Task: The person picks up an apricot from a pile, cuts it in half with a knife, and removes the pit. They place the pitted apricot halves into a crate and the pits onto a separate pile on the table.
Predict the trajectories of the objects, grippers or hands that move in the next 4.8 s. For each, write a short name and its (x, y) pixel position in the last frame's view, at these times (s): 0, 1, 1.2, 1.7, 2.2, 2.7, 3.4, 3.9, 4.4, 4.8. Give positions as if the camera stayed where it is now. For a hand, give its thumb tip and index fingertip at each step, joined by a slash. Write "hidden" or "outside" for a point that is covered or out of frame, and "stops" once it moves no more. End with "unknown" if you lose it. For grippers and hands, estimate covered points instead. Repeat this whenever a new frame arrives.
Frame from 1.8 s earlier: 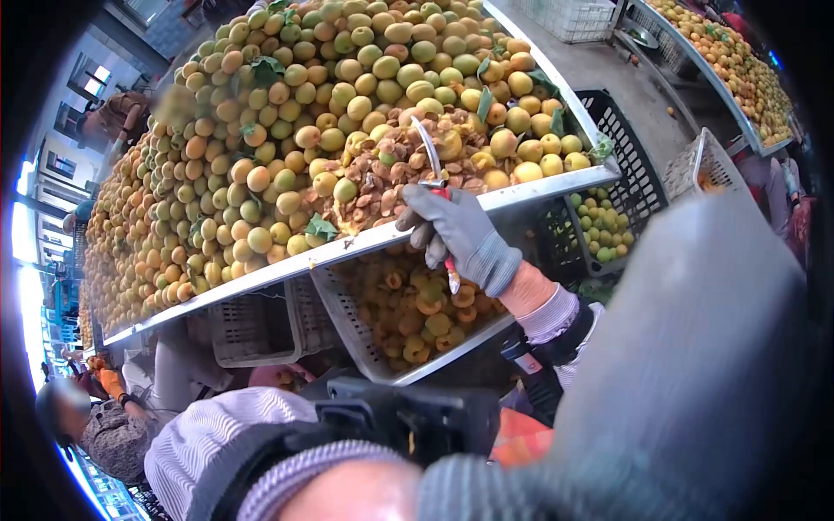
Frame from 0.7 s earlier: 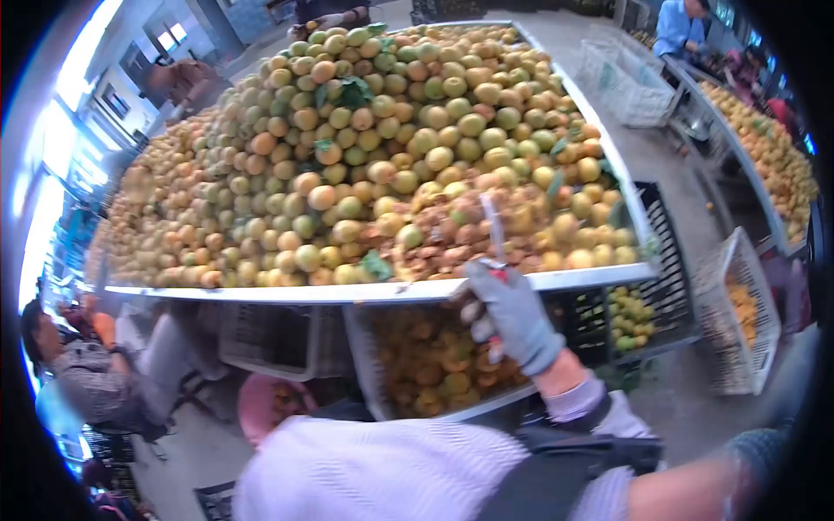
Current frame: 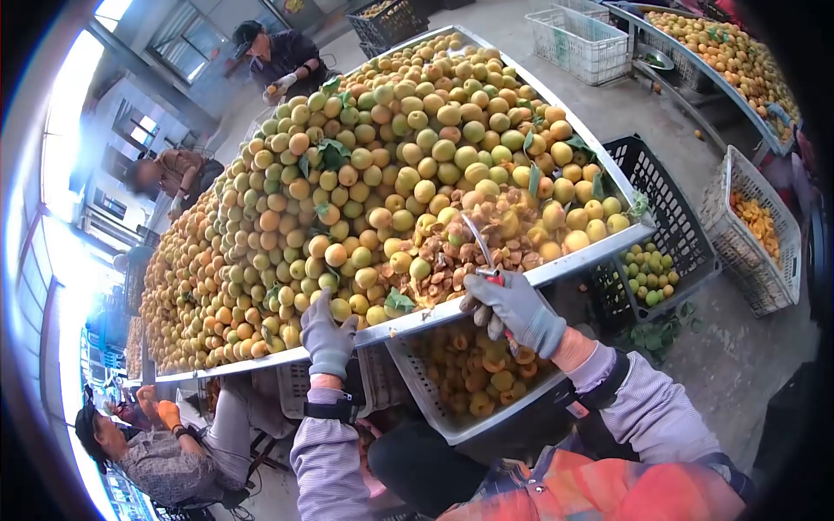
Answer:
curved knife with red handle: (495, 276) (493, 272) (492, 271) (545, 236) (531, 240) (488, 296) (482, 305) (475, 295) (474, 312) (478, 319)
yellow-orange apricot: hidden hidden (344, 248) (466, 308) (477, 315) (459, 312) (460, 317) (454, 317) (429, 305) (440, 307)
left hand: (352, 321)/(327, 292) (335, 245)/(326, 236) (340, 253)/(337, 235) (448, 314)/(461, 284) (458, 317)/(471, 288) (435, 317)/(454, 290) (438, 319)/(458, 299) (440, 318)/(454, 295) (411, 314)/(423, 284) (438, 323)/(433, 284)
right hand: (471, 274)/(471, 308) (467, 300)/(463, 316) (479, 288)/(468, 304) (531, 232)/(503, 257) (516, 243)/(494, 269) (476, 298)/(482, 320) (469, 319)/(485, 315) (475, 296)/(475, 328) (470, 315)/(472, 342) (465, 326)/(480, 346)

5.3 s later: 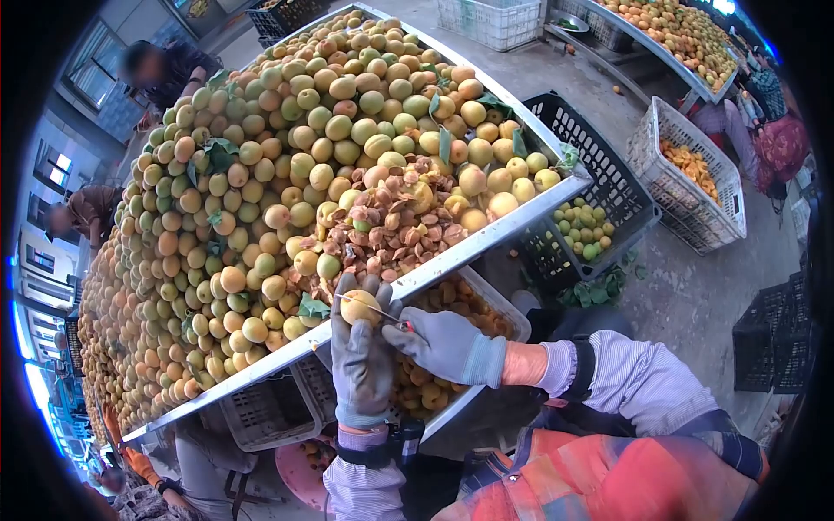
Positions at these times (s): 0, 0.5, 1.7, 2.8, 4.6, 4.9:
curved knife with red handle: (401, 323) (398, 322) (392, 326) (413, 292) hidden (455, 214)
yellow-orange apricot: (360, 309) (365, 310) (363, 313) (354, 322) hidden (406, 335)
left hand: (362, 323)/(350, 278) (369, 319)/(356, 285) (357, 318)/(365, 298) (358, 324)/(368, 310) unknown
right hand: (389, 334)/(409, 334) (388, 335)/(402, 329) (384, 340)/(389, 321) (391, 318)/(392, 321) unknown

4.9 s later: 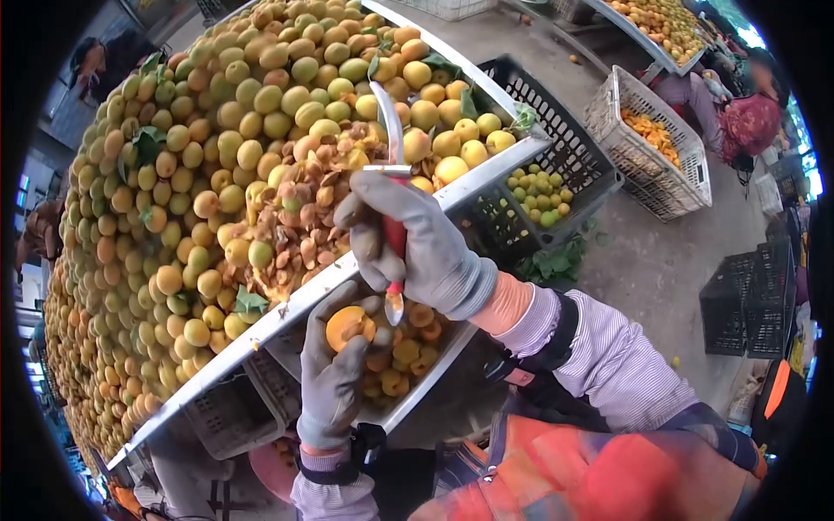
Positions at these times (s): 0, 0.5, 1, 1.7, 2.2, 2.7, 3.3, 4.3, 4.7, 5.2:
curved knife with red handle: (394, 180) (399, 198) (376, 204) (374, 205) (446, 133) (460, 126) (404, 154) (342, 257) (342, 270) (347, 278)
yellow-orange apricot: (349, 328) (374, 337) (385, 340) (403, 330) (335, 288) (229, 263) hidden hidden hidden hidden
orange blushed apricot: hidden hidden hidden hidden hidden hidden hidden (299, 293) (317, 300) (317, 304)
left hand: (365, 336)/(350, 295) (388, 345)/(383, 306) (397, 346)/(399, 316) (408, 342)/(411, 317) (331, 273)/(335, 253) (237, 238)/(229, 232) (265, 274)/(247, 240) (314, 309)/(290, 263) (330, 317)/(313, 274) (333, 321)/(312, 282)
right hand: (370, 178)/(347, 223) (350, 193)/(341, 248) (324, 233)/(321, 268) (336, 207)/(340, 257) (419, 101)/(388, 140) (437, 103)/(409, 136) (378, 150)/(363, 190) (320, 272)/(340, 304) (328, 291)/(350, 307) (326, 298)/(352, 298)

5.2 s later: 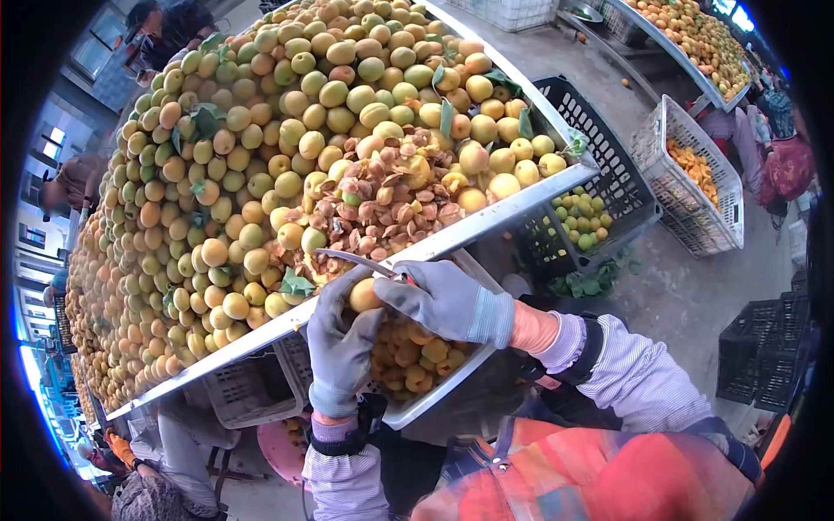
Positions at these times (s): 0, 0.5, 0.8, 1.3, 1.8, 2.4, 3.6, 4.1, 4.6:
curved knife with red handle: (399, 276) (395, 276) (401, 268) (403, 295) (398, 300) (388, 302) (372, 314) (394, 279) (392, 278)
orange blushed apricot: (366, 296) (373, 302) (349, 297) (344, 295) (345, 290) (345, 292) (339, 295) (330, 297) (376, 300)
left hand: (379, 313)/(364, 275) (384, 313)/(369, 279) (354, 313)/(345, 268) (327, 313)/(346, 270) (324, 308)/(347, 264) (343, 300)/(341, 264) (330, 302)/(346, 274) (322, 301)/(330, 270) (363, 317)/(382, 296)
right hand: (379, 292)/(400, 295) (384, 276)/(406, 325) (402, 273)/(425, 333) (384, 310)/(418, 330) (379, 316)/(412, 327) (371, 320)/(396, 317) (353, 330)/(382, 342) (361, 317)/(382, 298) (374, 329)/(365, 287)

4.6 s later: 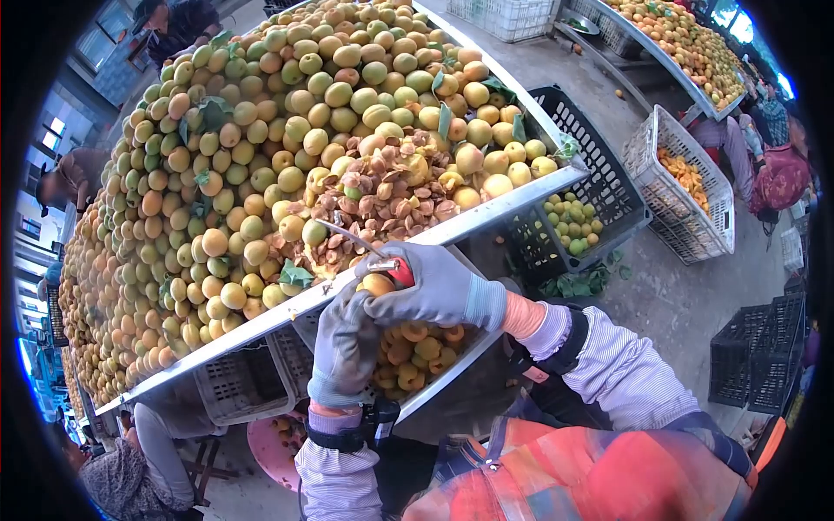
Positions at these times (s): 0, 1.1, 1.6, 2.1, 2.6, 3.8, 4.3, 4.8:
curved knife with red handle: (391, 264) (412, 225) (430, 187) (424, 216) (402, 233) (404, 258) (400, 270) (398, 280)
orange blushed apricot: (375, 287) (367, 306) (309, 286) hidden hidden hidden hidden hidden
left hand: (362, 302)/(380, 283) (365, 302)/(376, 271) (303, 277)/(301, 257) (294, 280)/(292, 260) (294, 228)/(278, 219) (370, 308)/(351, 264) (377, 308)/(359, 267) (385, 310)/(370, 276)
right hand: (373, 312)/(365, 274) (393, 242)/(388, 259) (408, 186)/(397, 195) (390, 238)/(400, 261) (382, 247)/(399, 269) (384, 271)/(402, 300) (383, 283)/(400, 308) (383, 298)/(407, 299)

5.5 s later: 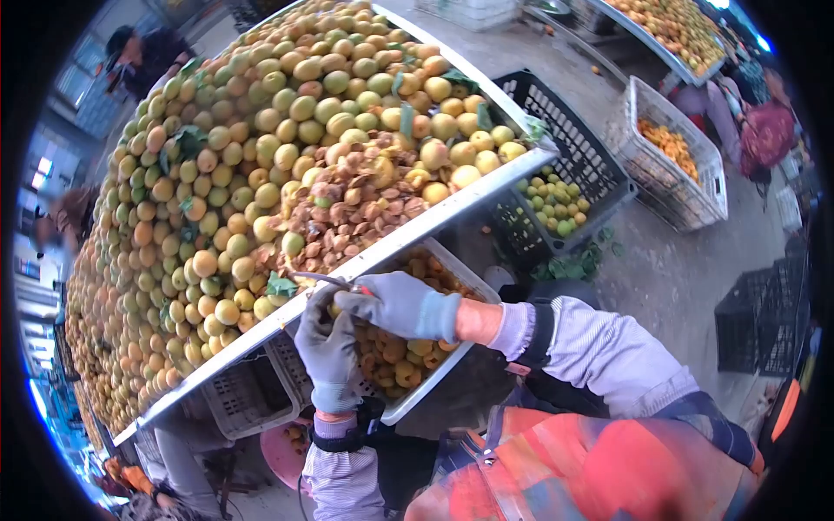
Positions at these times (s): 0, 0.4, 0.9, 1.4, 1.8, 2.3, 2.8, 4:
curved knife with red handle: (357, 288) (362, 287) (358, 287) (365, 299) (361, 304) (355, 302) (356, 299) (351, 307)
yellow-green apricot: (338, 306) (340, 300) (322, 289) (319, 291) (318, 291) (321, 289) (324, 287) (318, 293)
left hand: (347, 309)/(336, 286) (348, 308)/(331, 281) (324, 302)/(311, 266) (327, 300)/(309, 270) (311, 296)/(310, 272) (303, 297)/(333, 276) (323, 294)/(333, 271) (304, 302)/(316, 283)
right hand: (340, 300)/(361, 303) (353, 269)/(369, 328) (349, 295)/(360, 319) (349, 314)/(382, 318) (348, 319)/(374, 311) (346, 317)/(362, 299) (346, 315)/(357, 297) (333, 320)/(356, 331)

